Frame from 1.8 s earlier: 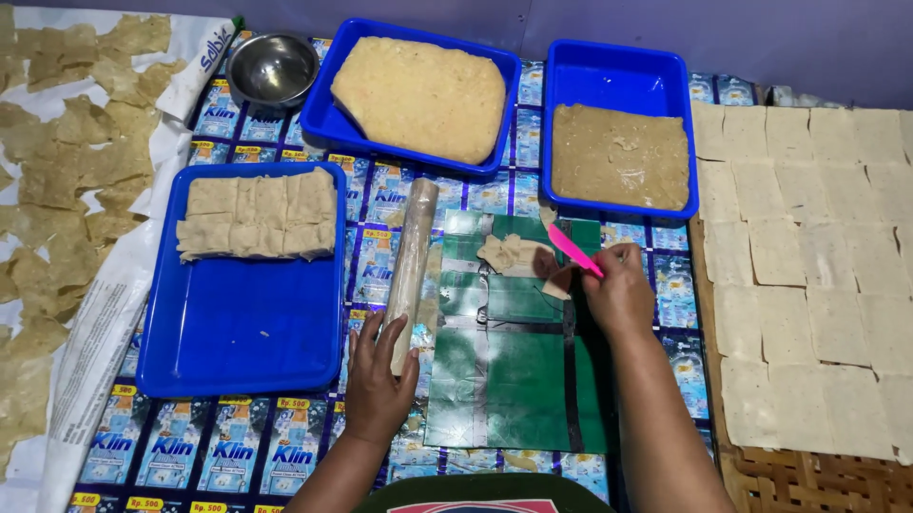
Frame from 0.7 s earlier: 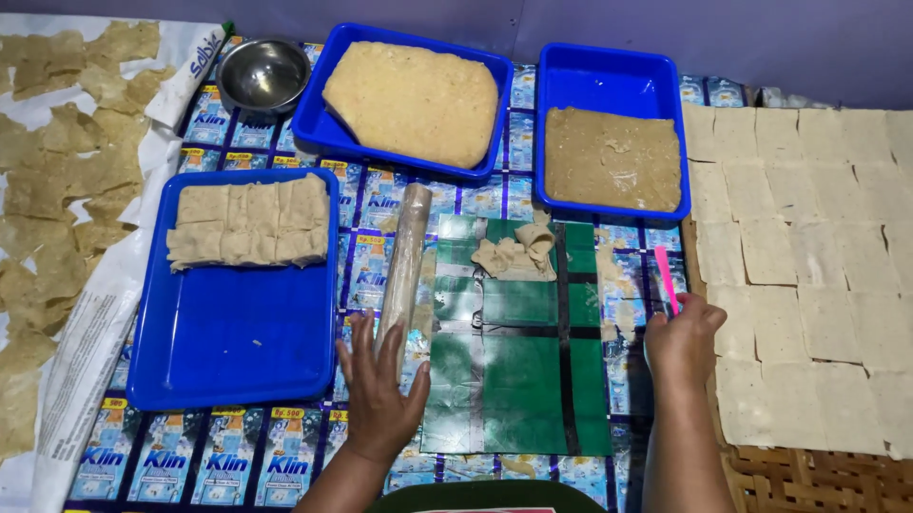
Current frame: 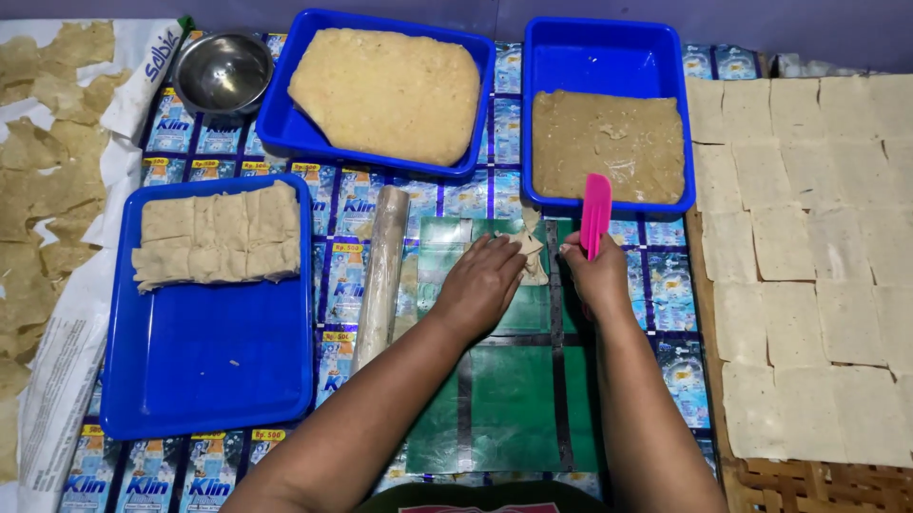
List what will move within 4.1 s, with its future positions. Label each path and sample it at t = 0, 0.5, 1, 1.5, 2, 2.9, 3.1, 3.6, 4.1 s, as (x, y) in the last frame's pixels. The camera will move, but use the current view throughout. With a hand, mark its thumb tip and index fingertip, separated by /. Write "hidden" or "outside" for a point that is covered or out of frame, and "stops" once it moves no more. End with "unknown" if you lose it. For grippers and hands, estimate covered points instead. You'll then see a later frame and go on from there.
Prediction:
pink plastic spatula: (592, 235) (546, 225) (664, 294) (543, 244) (572, 271) hidden hidden hidden hidden
plastic-wrapped rolling pin: (381, 284) (381, 284) (379, 274) (425, 243) (447, 248) (502, 252) (505, 259) (505, 274) (505, 293)
lump of dough scraps: (525, 258) (512, 249) (499, 263) (499, 263) (499, 263) (504, 273) (507, 278) (505, 275) (501, 285)
left hand: (523, 272)/(524, 258) (519, 275)/(520, 256) (387, 327)/(351, 283) (408, 309)/(386, 257) (404, 295)/(404, 246) (462, 220)/(451, 227) (461, 229)/(451, 237) (457, 245)/(448, 253) (461, 248)/(448, 243)
right hand: (564, 250)/(568, 245) (538, 242)/(545, 238) (652, 307)/(683, 283) (552, 253)/(543, 244) (587, 288)/(567, 260) (551, 219)/(564, 232) (555, 226)/(566, 239) (552, 243)/(564, 256) (542, 234)/(566, 225)

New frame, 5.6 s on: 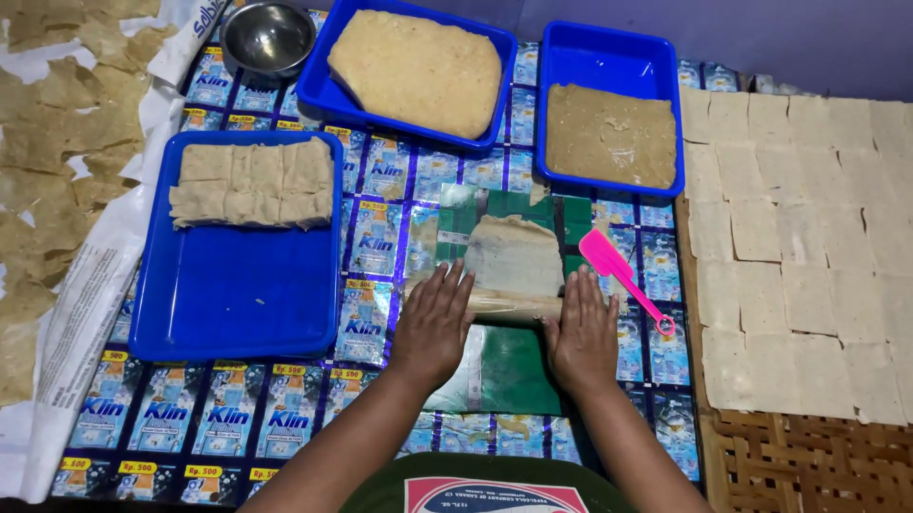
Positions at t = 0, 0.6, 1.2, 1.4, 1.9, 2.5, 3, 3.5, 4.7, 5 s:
pink plastic spatula: (623, 279) (623, 279) (623, 279) (623, 279) (623, 279) (607, 250) (620, 237) (567, 321) (606, 246) (624, 284)
plastic-wrapped rolling pin: (506, 306) (513, 236) (517, 226) (513, 248) (507, 302) (429, 238) (436, 242) stops
left hand: (473, 314)/(471, 273) (484, 180)/(476, 153) (482, 167)/(473, 132) (479, 215)/(475, 178) (468, 318)/(470, 282) (425, 296)/(395, 271) (422, 309)/(407, 267) stops
right hand: (545, 315)/(571, 276) (553, 193)/(566, 160) (554, 179)/(571, 143) (550, 221)/(560, 185) (545, 322)/(563, 285) (615, 265)/(616, 242) (627, 258)/(633, 239) (565, 337)/(574, 335) (611, 261)/(615, 253) (633, 291)/(637, 291)

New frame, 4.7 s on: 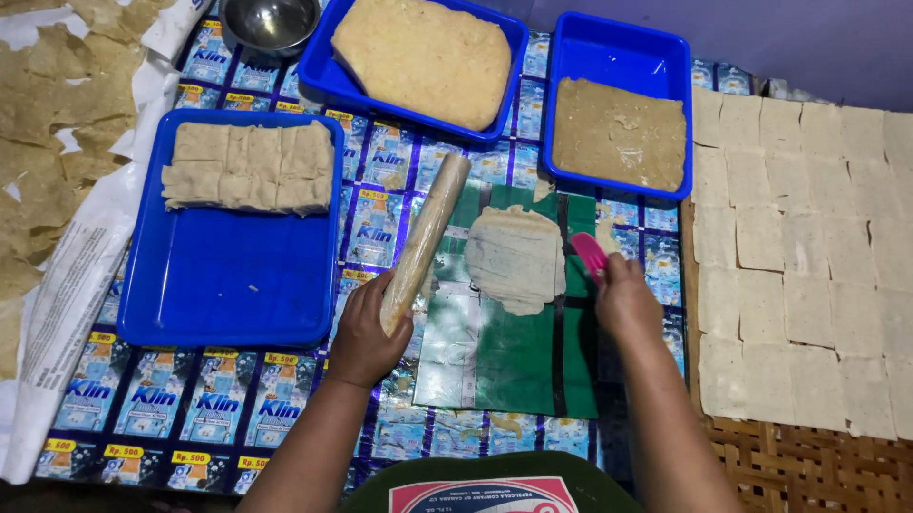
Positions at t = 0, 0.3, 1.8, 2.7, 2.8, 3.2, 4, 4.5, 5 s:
pink plastic spatula: (596, 264) (613, 303) (530, 304) (482, 292) (484, 279) (486, 242) (601, 256) (564, 247) (501, 239)
right hand: (601, 280)/(605, 271) (621, 311)/(625, 311) (530, 317)/(539, 313) (479, 308)/(492, 308) (479, 297)/(491, 300) (484, 260)/(498, 263) (608, 265)/(610, 265) (576, 260)/(579, 257) (504, 247)/(509, 243)

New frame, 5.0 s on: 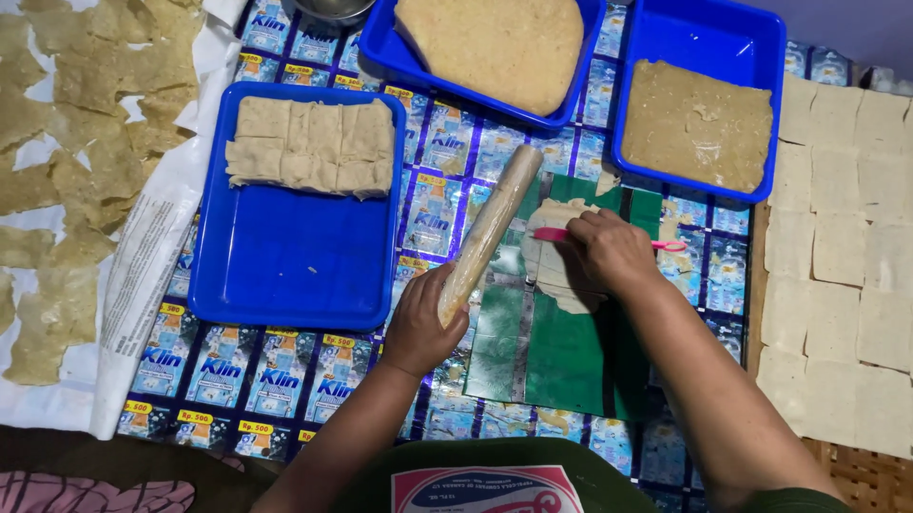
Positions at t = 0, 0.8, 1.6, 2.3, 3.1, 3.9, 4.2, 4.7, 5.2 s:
pink plastic spatula: (571, 237) (646, 252) (658, 244) (541, 310) (546, 308) (638, 304) (638, 300) (570, 281) (598, 307)
lump of dough scraps: (553, 254) (553, 254) (553, 254) (573, 243) (593, 210) stops
left hand: (462, 306)/(453, 266) (464, 307)/(453, 269) (461, 307)/(451, 268) (459, 308)/(450, 268) (458, 310)/(451, 271) (461, 316)/(472, 290) (526, 303)/(548, 283) (551, 232)/(565, 248) (565, 256)/(563, 247)
right hand: (572, 244)/(578, 240) (645, 267)/(626, 260) (659, 252)/(672, 253) (548, 346)/(554, 324) (544, 295)/(541, 294) (631, 311)/(635, 323) (629, 305)/(625, 322) (574, 321)/(580, 301) (590, 341)/(604, 333)

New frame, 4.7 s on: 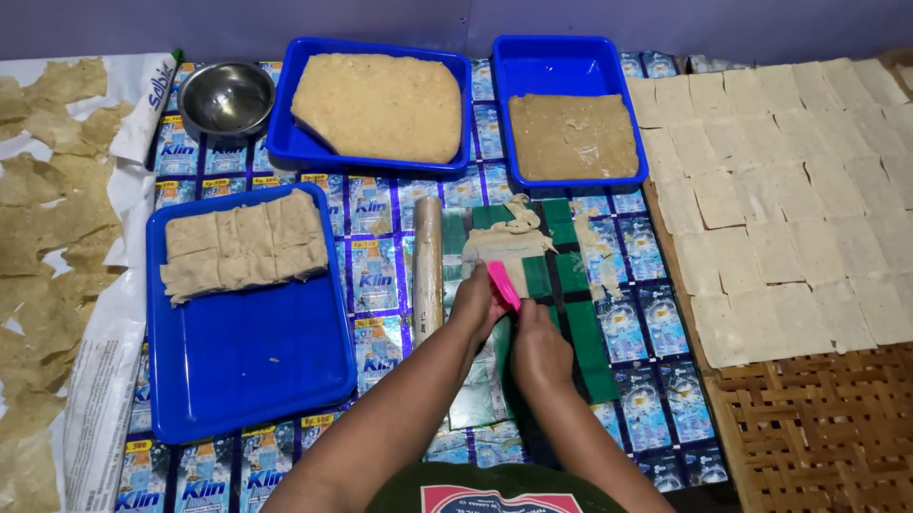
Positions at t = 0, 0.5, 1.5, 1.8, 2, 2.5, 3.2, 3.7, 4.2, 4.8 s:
pink plastic spatula: (511, 295) (542, 309) (572, 290) stops
thin rectangular dough sheet: (515, 279) (508, 277) (706, 334) (825, 333) (904, 318) outside outside outside outside outside
left hand: (479, 258)/(497, 269) (499, 275)/(495, 268) (677, 301)/(678, 298) (797, 300)/(788, 301) (873, 281)/(872, 279) outside outside outside outside (804, 360)/(820, 332)
right hand: (524, 328)/(524, 309) (545, 342)/(554, 330) (784, 353)/(724, 334) (912, 358)/(854, 340) outside outside outside outside outside outside

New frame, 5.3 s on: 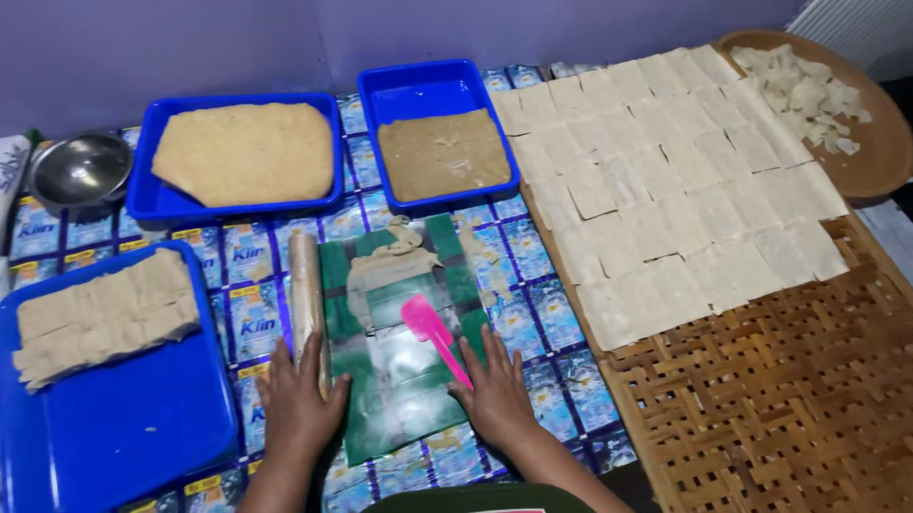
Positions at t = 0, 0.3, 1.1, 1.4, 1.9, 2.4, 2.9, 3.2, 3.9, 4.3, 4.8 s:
pink plastic spatula: (439, 341) (416, 349) (422, 272) (373, 345) (438, 265) (439, 233) (446, 264) (433, 274) (518, 289) (509, 275) (499, 257)
plastic-wrapped rolling pin: (308, 313) (308, 313) (308, 313) (308, 313) (308, 313) (308, 313) (308, 313) (308, 313) (306, 307) (365, 286) (386, 264)
lump of dough scraps: (392, 259) (392, 259) (376, 261) (376, 259) (372, 258) (393, 249) (382, 257) (370, 271) (373, 263) (373, 263) (383, 267)
left hand: (345, 381)/(312, 330) (335, 401)/(311, 361) (326, 400)/(306, 361) (325, 399)/(304, 361) (328, 397)/(302, 353) (375, 259)/(375, 237) (367, 292)/(378, 283) (366, 277)/(373, 239) (327, 352)/(281, 312) (365, 314)/(366, 270) (343, 245)/(339, 258)
right hand: (450, 384)/(464, 341) (444, 378)/(449, 359) (448, 316)/(438, 286) (417, 369)/(383, 339) (454, 287)/(445, 276) (452, 239)/(448, 238) (475, 259)/(454, 256) (468, 284)/(439, 268) (538, 318)/(524, 288) (419, 247)/(422, 238) (416, 231)/(433, 238)

